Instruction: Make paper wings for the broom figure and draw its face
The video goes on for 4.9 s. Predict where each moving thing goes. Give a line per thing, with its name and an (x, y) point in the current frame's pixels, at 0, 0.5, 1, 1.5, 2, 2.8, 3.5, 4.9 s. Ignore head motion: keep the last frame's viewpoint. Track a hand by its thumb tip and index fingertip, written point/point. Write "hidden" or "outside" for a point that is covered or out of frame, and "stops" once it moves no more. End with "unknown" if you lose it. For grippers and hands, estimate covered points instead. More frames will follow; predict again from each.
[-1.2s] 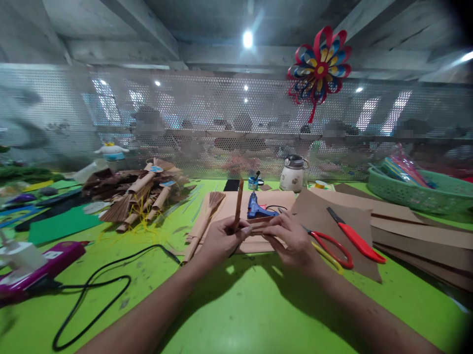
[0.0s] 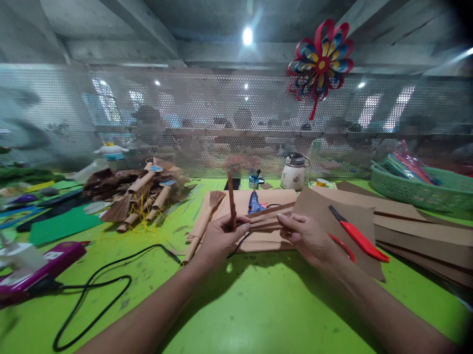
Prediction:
pleated brown paper wing: (232, 202) (228, 200) (240, 205) (241, 209) (245, 219) (230, 208) (247, 215) (252, 226)
pleated brown paper wing: (269, 216) (265, 213) (273, 213) (273, 213) (277, 216) (268, 215) (267, 223) (263, 232)
left hand: (254, 226)/(250, 225) (250, 222)/(247, 220) (259, 231)/(258, 220) (256, 230)/(254, 226) (256, 232)/(256, 227) (248, 223)/(248, 222) (255, 231)/(254, 230) (263, 242)/(265, 237)
right hand: (281, 216)/(281, 223) (269, 225)/(266, 223) (273, 223)/(268, 226) (270, 225)/(265, 226) (280, 216)/(276, 221) (290, 206)/(291, 200) (272, 228)/(270, 221) (271, 241)/(262, 222)

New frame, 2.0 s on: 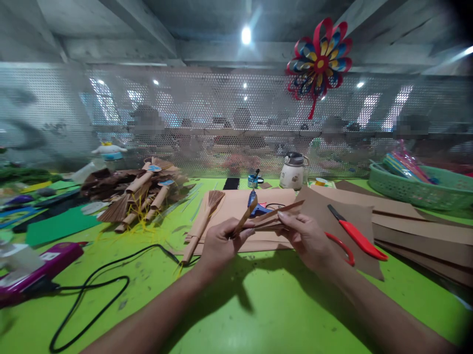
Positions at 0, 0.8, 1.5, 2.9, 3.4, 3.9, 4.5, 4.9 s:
pleated brown paper wing: (244, 218) (228, 208) (246, 214) (250, 226) (254, 237) stops
pleated brown paper wing: (275, 215) (266, 214) (265, 222) (262, 232) (268, 232) (267, 232) (261, 240) (258, 248)
left hand: (254, 232)/(255, 226) (246, 223)/(246, 222) (254, 230)/(252, 229) (262, 242)/(264, 237) (267, 249)/(271, 240) (264, 247)/(267, 248) (265, 245)/(268, 247) (265, 242)/(269, 252)
right hand: (278, 215)/(275, 220) (288, 205)/(290, 199) (270, 228)/(269, 220) (269, 241)/(260, 221) (267, 233)/(265, 233) (267, 235)/(264, 235) (269, 234)/(265, 230) (267, 235)/(263, 226)

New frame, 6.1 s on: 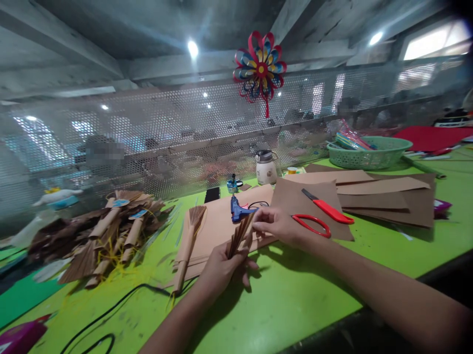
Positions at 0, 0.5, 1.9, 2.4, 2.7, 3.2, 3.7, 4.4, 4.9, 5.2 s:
pleated brown paper wing: (237, 238) (233, 235) (234, 236) (237, 234) (238, 236) (240, 237) (237, 231) (238, 233) (222, 225) (227, 230)
pleated brown paper wing: (248, 239) (244, 230) (246, 255) (247, 248) (248, 250) (251, 236) (254, 233) (255, 229) (244, 219) (255, 225)
left hand: (252, 248)/(252, 239) (250, 247)/(245, 241) (248, 243)/(246, 260) (254, 251)/(252, 257) (254, 253)/(252, 259) (251, 255)/(252, 265) (250, 251)/(254, 260) (252, 250)/(251, 259) (241, 244)/(247, 253) (245, 252)/(250, 264)
right hand: (252, 224)/(256, 224) (244, 238)/(246, 235) (248, 236)/(252, 237) (241, 244)/(244, 242) (244, 234)/(249, 239) (254, 214)/(257, 222) (258, 206)/(261, 218) (264, 201)/(269, 206) (247, 242)/(240, 242) (247, 246)/(242, 248)

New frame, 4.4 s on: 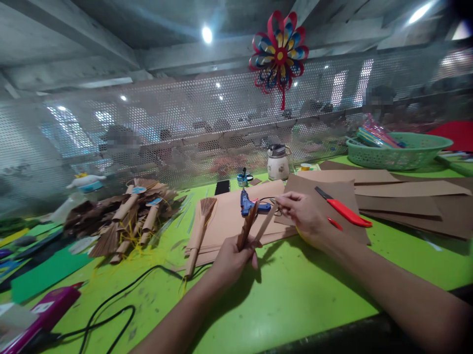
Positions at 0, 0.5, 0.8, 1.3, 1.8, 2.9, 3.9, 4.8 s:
pleated brown paper wing: (248, 226) (233, 218) (237, 223) (241, 222) (245, 219) (255, 229) (258, 228) (258, 219)
pleated brown paper wing: (265, 224) (255, 214) (267, 220) (269, 214) (267, 221) (265, 220) (265, 221) (263, 217)
left hand: (261, 244)/(260, 253) (251, 238)/(256, 247) (255, 246)/(260, 258) (244, 253)/(258, 232) (254, 238)/(265, 243) (253, 238)/(261, 243) (259, 242)/(263, 246) (262, 242)/(269, 251)
right hand: (276, 197)/(280, 202) (257, 237)/(250, 236) (258, 240)/(252, 242) (259, 228)/(256, 235) (262, 238)/(256, 242) (258, 233)/(258, 237) (258, 240)/(254, 238) (255, 238)/(255, 237)

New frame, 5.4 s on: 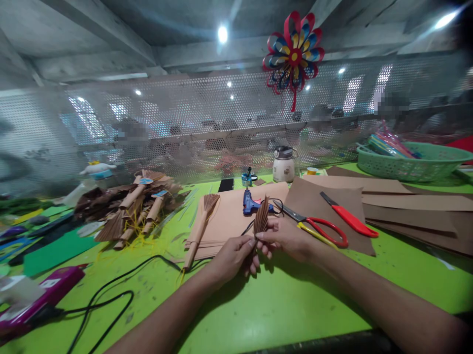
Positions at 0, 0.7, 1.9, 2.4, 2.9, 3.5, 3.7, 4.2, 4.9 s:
pleated brown paper wing: (259, 219) (260, 223) (248, 212) (243, 213) (240, 207) (237, 210) (236, 210) (247, 220) (242, 223)
left hand: (261, 240)/(267, 254) (258, 239)/(269, 254) (254, 241)/(262, 234) (256, 234)/(262, 234) (245, 226)/(254, 231) (247, 231)/(248, 232) (248, 242)/(249, 233) (261, 238)/(257, 244) (254, 239)/(248, 244)
right hand: (255, 237)/(256, 238) (255, 236)/(257, 239) (254, 230)/(258, 238) (255, 228)/(256, 233) (256, 226)/(255, 231) (259, 221)/(263, 229) (259, 221)/(263, 230) (256, 224)/(261, 235) (265, 219)/(266, 219)

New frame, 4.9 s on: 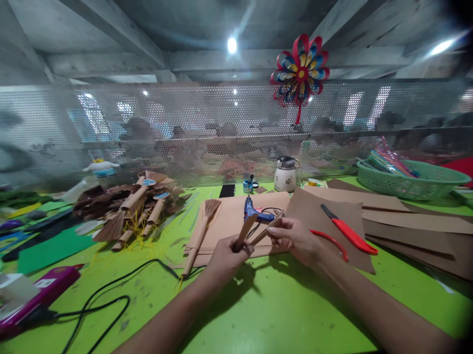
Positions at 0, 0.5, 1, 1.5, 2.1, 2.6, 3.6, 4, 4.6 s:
pleated brown paper wing: (245, 232) (231, 217) (207, 218) (208, 216) (219, 221) (221, 220) (224, 218) stops
pleated brown paper wing: (265, 232) (267, 225) (262, 228) (253, 234) (245, 232) (246, 232) (248, 243) stops
left hand: (256, 249)/(250, 253) (248, 236)/(243, 241) (239, 225)/(237, 233) (238, 226)/(237, 232) (249, 233)/(249, 237) (248, 233)/(249, 237) (247, 235)/(245, 241) (246, 238)/(245, 245) (246, 239)/(245, 242)
right hand: (268, 230)/(269, 230) (273, 226)/(272, 225) (265, 232)/(264, 230) (262, 237)/(265, 242) (254, 242)/(256, 248) (256, 243)/(258, 250) (252, 245)/(254, 257) (253, 244)/(258, 256) (255, 242)/(258, 252)

